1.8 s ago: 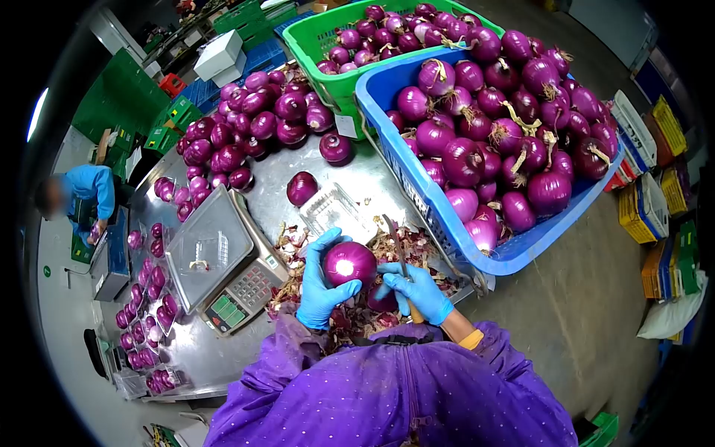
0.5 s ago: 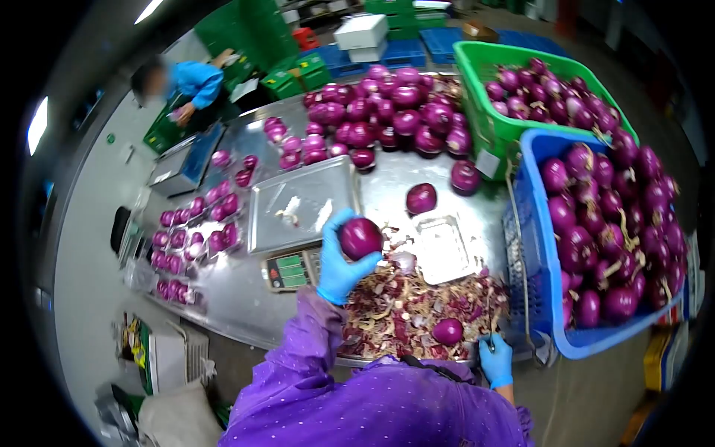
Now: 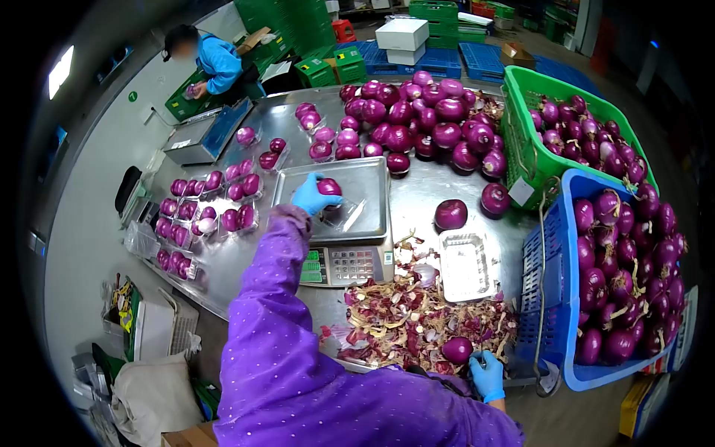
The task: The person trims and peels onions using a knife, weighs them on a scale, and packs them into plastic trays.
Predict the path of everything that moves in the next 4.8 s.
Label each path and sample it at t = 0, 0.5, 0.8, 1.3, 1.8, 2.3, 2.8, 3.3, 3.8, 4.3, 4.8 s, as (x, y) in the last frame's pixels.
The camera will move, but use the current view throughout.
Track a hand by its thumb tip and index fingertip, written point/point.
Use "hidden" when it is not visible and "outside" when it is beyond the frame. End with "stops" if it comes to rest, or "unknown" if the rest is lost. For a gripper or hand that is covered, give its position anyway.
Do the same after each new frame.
curved knife with wooden handle: hidden hidden hidden hidden hidden (507, 304) (498, 346) (517, 345) (503, 329) (497, 355) hidden
light purple onion: (607, 205) (607, 205) (607, 205) (608, 209) (584, 215) (480, 297) (478, 310) (491, 320) (470, 322) (477, 325) (392, 257)
left hand: (340, 200)/(322, 178) (313, 208)/(310, 204) (345, 203)/(345, 202) (612, 232)/(640, 220) (608, 256)/(621, 204) (508, 326)/(504, 281) (503, 338)/(503, 292) (488, 342)/(494, 279) (484, 330)/(482, 312) (494, 330)/(492, 314) (410, 285)/(390, 233)
right hand: (472, 360)/(472, 358) (468, 354)/(469, 354) (474, 353)/(474, 353) (483, 352)/(484, 352) (492, 351)/(489, 350) (505, 329)/(509, 324) (491, 356)/(491, 356) (507, 340)/(509, 321) (497, 347)/(505, 338) (494, 361)/(495, 361) (478, 361)/(476, 364)

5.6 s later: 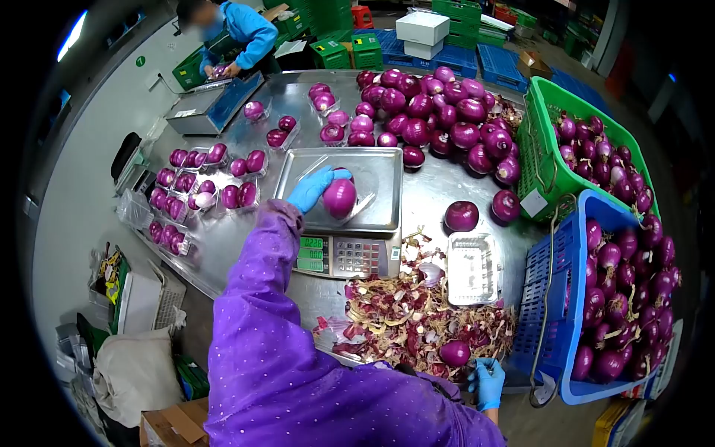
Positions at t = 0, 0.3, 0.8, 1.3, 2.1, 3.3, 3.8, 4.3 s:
curved knife with wooden handle: hidden hidden hidden (396, 210) (331, 233) (464, 266) (482, 352) (486, 362)
dark purple onion: (342, 177) (342, 177) (342, 177) (326, 174) (224, 254) (237, 169) (244, 178) (244, 178)
light purple onion: (338, 197) (337, 193) (337, 193) (349, 187) (247, 260) (251, 170) (258, 171) (258, 171)
clear plastic tray: (344, 193) (344, 193) (344, 193) (338, 184) (237, 260) (245, 172) (253, 176) (253, 176)
left hand: (334, 176)/(348, 174) (325, 181)/(329, 169) (269, 168)/(266, 160) (313, 176)/(304, 172) (214, 263)/(210, 259) (243, 166)/(221, 170) (467, 303)/(481, 285) (473, 302)/(469, 296)
right hand: (478, 362)/(477, 362) (473, 363)/(472, 362) (494, 353)/(493, 348) (382, 210)/(385, 200) (318, 247)/(318, 233) (444, 277)/(441, 271) (479, 352)/(479, 341) (481, 364)/(481, 353)

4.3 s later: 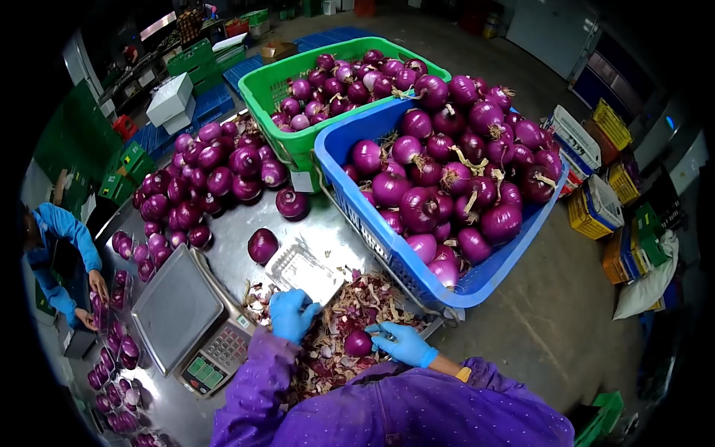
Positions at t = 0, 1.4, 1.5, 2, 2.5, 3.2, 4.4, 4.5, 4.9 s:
curved knife with wooden handle: (378, 333) (376, 326) (367, 312) (341, 301) (366, 315) (339, 314) (359, 314) (342, 323) (345, 318)
clear plastic tray: (304, 276) (182, 298) stops
large purple onion: hidden (332, 272) (320, 289) (336, 307) (347, 317) (344, 326) (307, 330) (305, 327) (301, 327)
left hand: (316, 305)/(307, 305) (303, 291)/(298, 256) (301, 306)/(295, 274) (352, 333)/(306, 283) (361, 332)/(319, 294) (355, 341)/(311, 303) (316, 348)/(295, 307) (318, 343)/(296, 309) (316, 339)/(290, 306)
right hand: (373, 340)/(368, 331) (373, 336)/(366, 329) (370, 331)/(364, 322) (361, 321)/(360, 314) (371, 324)/(370, 317) (363, 332)/(363, 322) (345, 319)/(346, 311) (347, 333)/(347, 325) (357, 334)/(359, 327)

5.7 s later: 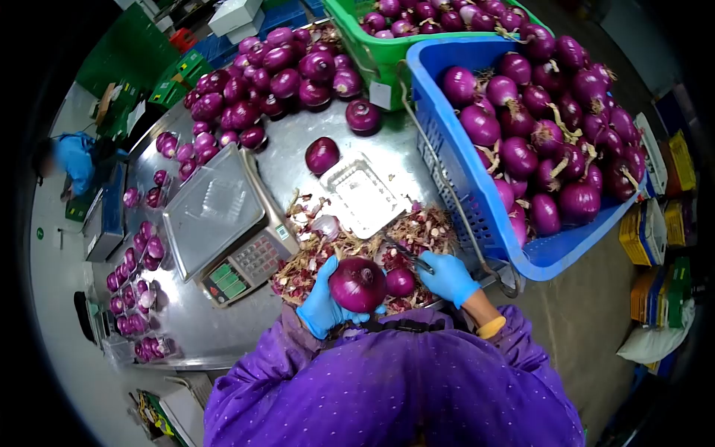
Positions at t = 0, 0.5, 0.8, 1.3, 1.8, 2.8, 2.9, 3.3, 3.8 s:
curved knife with wooden handle: (409, 255) (421, 273) (419, 270) (424, 268) (435, 263) (440, 265) (435, 262) (441, 236) (394, 248)
large purple onion: (357, 284) (198, 191) (216, 198) stops
large glossy purple onion: (479, 124) (479, 124) (479, 124) (493, 139) (452, 113) (405, 234) (401, 226) (408, 243) (373, 246)
left hand: (330, 253)/(374, 266) (219, 196)/(188, 182) (228, 171)/(201, 145) (473, 143)/(500, 124) (470, 150)/(442, 74) (424, 259)/(393, 197) (423, 254)/(387, 190) (409, 281)/(392, 200) (390, 282)/(357, 208)
right hand: (420, 270)/(424, 266) (417, 280)/(421, 276) (420, 280)/(423, 277) (420, 273)/(421, 268) (429, 267)/(431, 270) (433, 266)/(432, 267) (431, 271)/(428, 273) (438, 241)/(409, 236) (410, 265)/(411, 252)

